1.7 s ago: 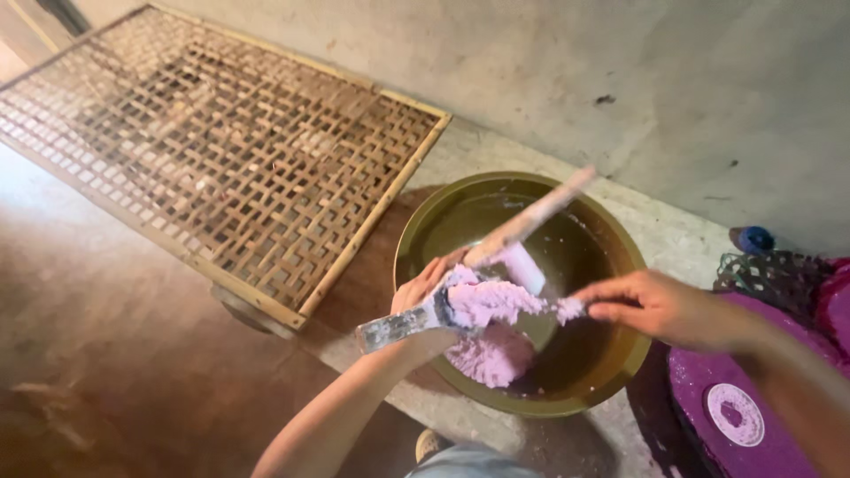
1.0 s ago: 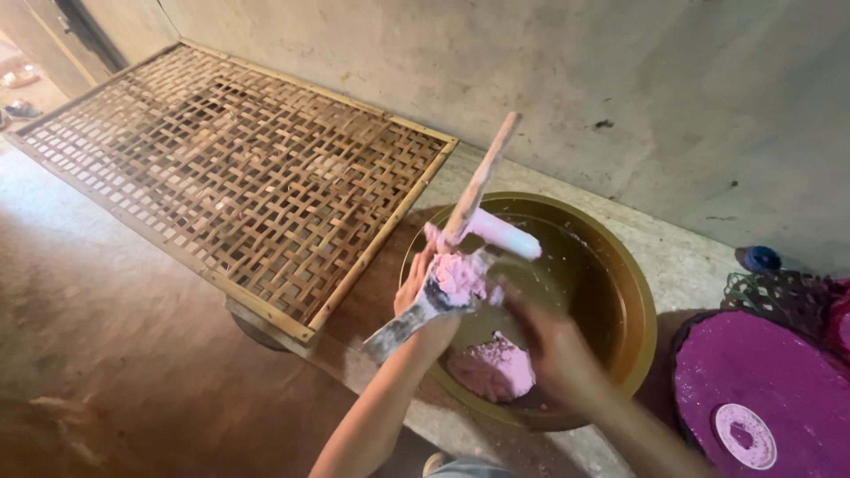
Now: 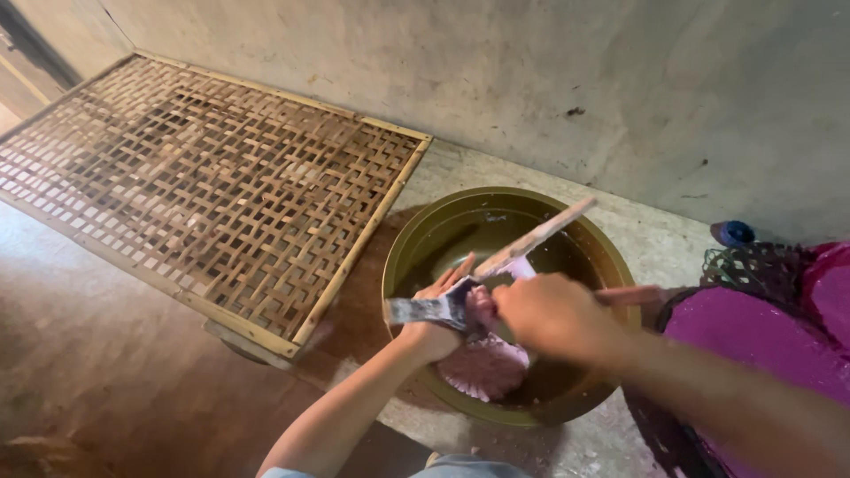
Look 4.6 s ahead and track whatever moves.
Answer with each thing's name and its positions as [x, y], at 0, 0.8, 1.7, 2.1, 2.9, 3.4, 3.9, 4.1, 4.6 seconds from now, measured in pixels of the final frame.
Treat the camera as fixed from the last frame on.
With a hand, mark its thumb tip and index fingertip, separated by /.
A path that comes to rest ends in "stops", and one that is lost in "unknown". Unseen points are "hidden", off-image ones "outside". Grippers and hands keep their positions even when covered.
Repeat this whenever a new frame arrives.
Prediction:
wooden dough press with brass nozzle: [465, 303] [438, 284] [433, 258] [442, 257] [470, 307] [442, 288] [440, 269] [380, 254] [809, 477]
wooden dough spatula: [604, 297] [542, 301] [519, 313] [542, 306] [639, 327] [503, 300] [513, 339] [527, 356] [565, 356]
left hand: [470, 301]/[465, 262] [431, 267]/[441, 247] [449, 264]/[440, 239] [444, 260]/[431, 216] [455, 273]/[484, 261] [435, 260]/[440, 238] [457, 291]/[437, 247] [409, 268]/[396, 248] outside/[766, 476]
right hand: [520, 316]/[517, 313] [573, 318]/[553, 301] [528, 337]/[518, 302] [545, 327]/[538, 303] [552, 339]/[543, 324] [529, 330]/[505, 283] [527, 353]/[519, 328] [548, 379]/[525, 335] outside

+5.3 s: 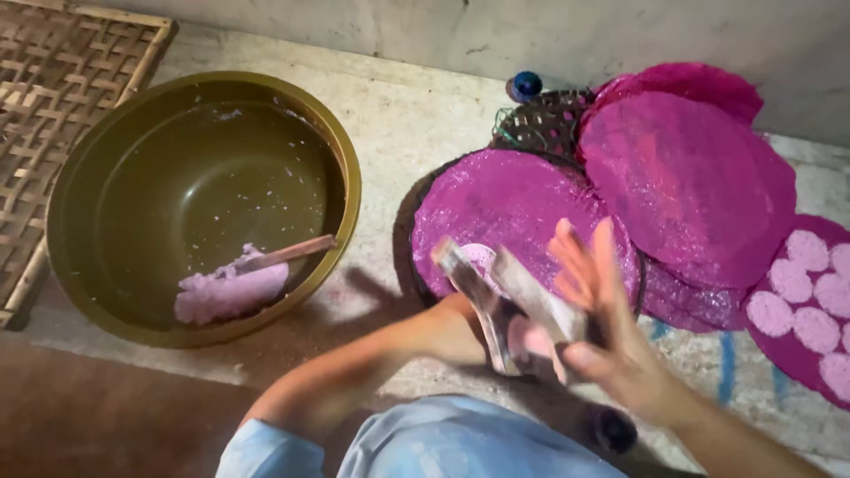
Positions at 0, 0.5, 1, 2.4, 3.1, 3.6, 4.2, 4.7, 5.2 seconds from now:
wooden dough press with brass nozzle: [525, 325] [533, 236] [519, 226] [525, 224] [497, 185] [482, 183] [497, 178] [593, 155] [727, 213]
white ring mold: [475, 263] [475, 263] [475, 263] [475, 263] [475, 263] [475, 263] [475, 263] [473, 216] [507, 168]
left hand: [524, 361]/[543, 308] [438, 156]/[471, 135] [425, 153]/[444, 154] [421, 131]/[491, 117] [415, 133]/[424, 134] [400, 116]/[411, 123] [413, 118]/[422, 125] [455, 244]/[481, 175] [504, 195]/[513, 132]
right hand: [577, 361]/[564, 267] [603, 253]/[571, 289] [561, 249]/[560, 290] [581, 243]/[548, 280] [530, 191]/[544, 231] [516, 195]/[518, 231] [526, 190]/[526, 215] [638, 216]/[587, 211] [757, 276]/[685, 252]

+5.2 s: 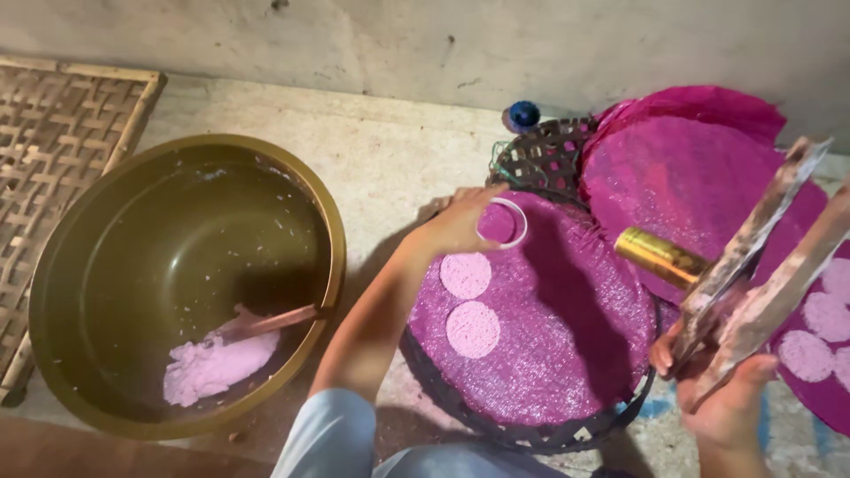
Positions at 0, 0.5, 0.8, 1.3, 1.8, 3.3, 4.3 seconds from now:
wooden dough press with brass nozzle: [744, 285] [746, 339] [725, 329] [707, 340] [726, 356] [489, 304] [519, 273]
white ring mold: [499, 223] [458, 238] [458, 238] [459, 277] [471, 318] stops
black woven tray with magenta liner: [529, 316] [541, 301] [539, 293] [539, 293] [544, 311] [542, 299] [542, 299]
left hand: [498, 251]/[505, 183] [441, 295]/[426, 257] [448, 285]/[436, 248] [455, 309]/[456, 300] [443, 344]/[422, 309] [400, 234]/[408, 252] [467, 288]/[479, 263]
right hand: [782, 367]/[698, 323] [780, 432]/[690, 374] [762, 419]/[668, 367] [744, 436]/[664, 377] [766, 447]/[678, 379] [526, 309]/[552, 343] [570, 317]/[583, 299]

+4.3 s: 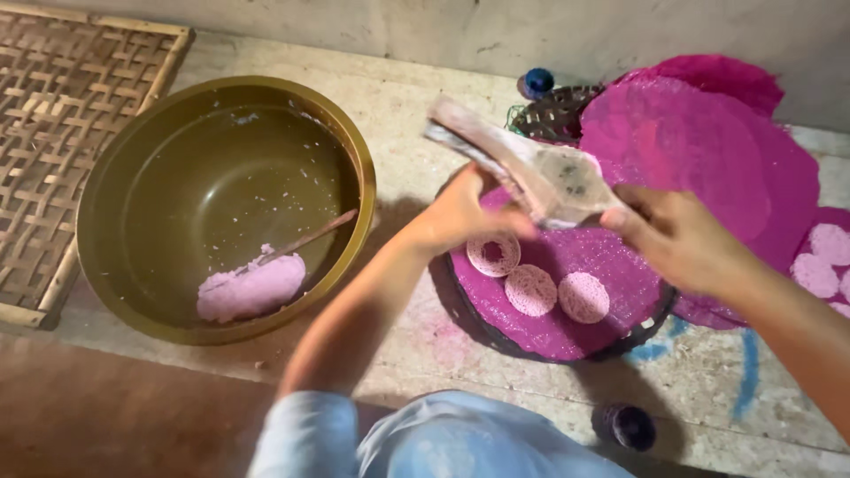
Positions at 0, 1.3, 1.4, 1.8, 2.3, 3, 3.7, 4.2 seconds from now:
wooden dough press with brass nozzle: [551, 186] [167, 280] [133, 277] [171, 277] [136, 275] [157, 288] [140, 254] [154, 243]
wooden dough spatula: [303, 240] [303, 240] [303, 240] [303, 240] [317, 233] [280, 289] [208, 229] [197, 230]
left hand: [507, 194]/[514, 177] [195, 314]/[216, 289] [176, 313]/[196, 287] [183, 309]/[192, 279] [167, 267]/[135, 238] [180, 269]/[145, 245] [166, 259]/[136, 204] [174, 250]/[176, 227]
right hand: [600, 215]/[607, 211] [247, 206]/[196, 177] [184, 243]/[121, 210] [247, 226]/[179, 209] [327, 237]/[326, 238] [280, 322]/[291, 298] [207, 238]/[206, 230] [225, 237]/[206, 224]

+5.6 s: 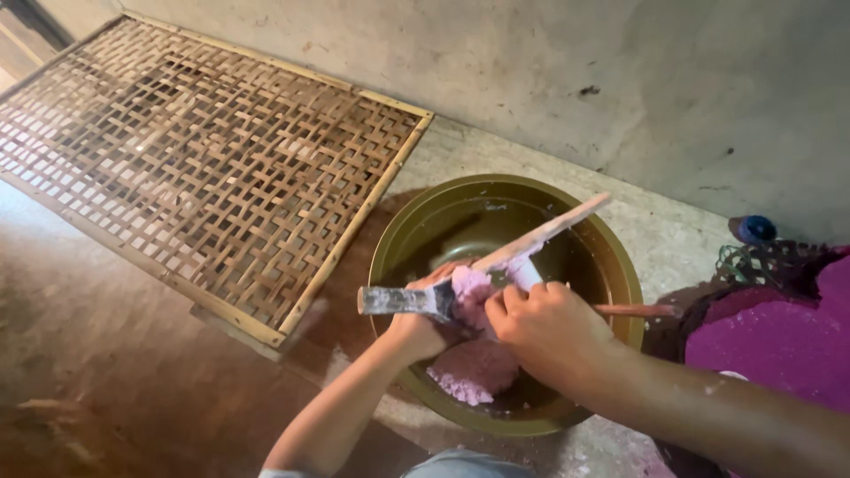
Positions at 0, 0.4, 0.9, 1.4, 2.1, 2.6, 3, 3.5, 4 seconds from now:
wooden dough press with brass nozzle: [454, 295] [436, 286] [417, 263] [436, 251] [390, 271] [394, 265] [768, 466] outside outside
wooden dough spatula: [598, 309] [550, 286] [511, 232] [525, 273] [536, 229] [511, 327] [516, 362] stops
left hand: [483, 315]/[481, 276] [448, 291]/[445, 242] [434, 253]/[436, 226] [450, 266]/[438, 223] [397, 310]/[411, 275] [421, 300]/[421, 274] outside/[732, 459] outside outside
right hand: [515, 320]/[512, 304] [596, 307]/[584, 297] [547, 262]/[524, 220] [536, 310]/[530, 280] [569, 263]/[549, 230] [533, 341]/[515, 308] outside outside outside

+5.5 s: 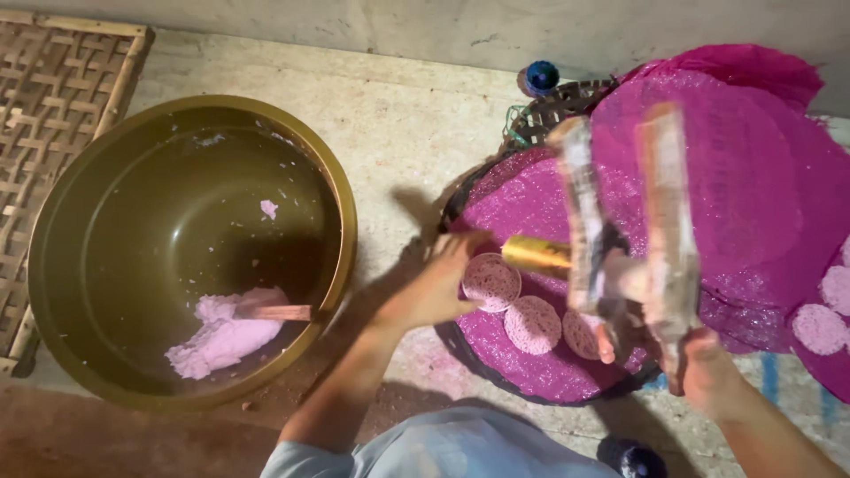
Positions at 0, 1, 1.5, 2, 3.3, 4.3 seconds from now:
wooden dough press with brass nozzle: [627, 266] [556, 219] [520, 198] [508, 189] [662, 220] outside
white ring mold: [491, 281] [496, 221] [496, 221] [496, 221] [512, 226] [678, 278]
left hand: [485, 302]/[487, 224] [436, 102]/[475, 121] [415, 125]/[434, 143] [404, 101]/[423, 126] [517, 260]/[496, 196] outside
right hand: [706, 332]/[637, 307] [613, 217]/[597, 270] [560, 196]/[582, 249] [545, 198]/[548, 233] [713, 290]/[647, 273] outside/[710, 448]

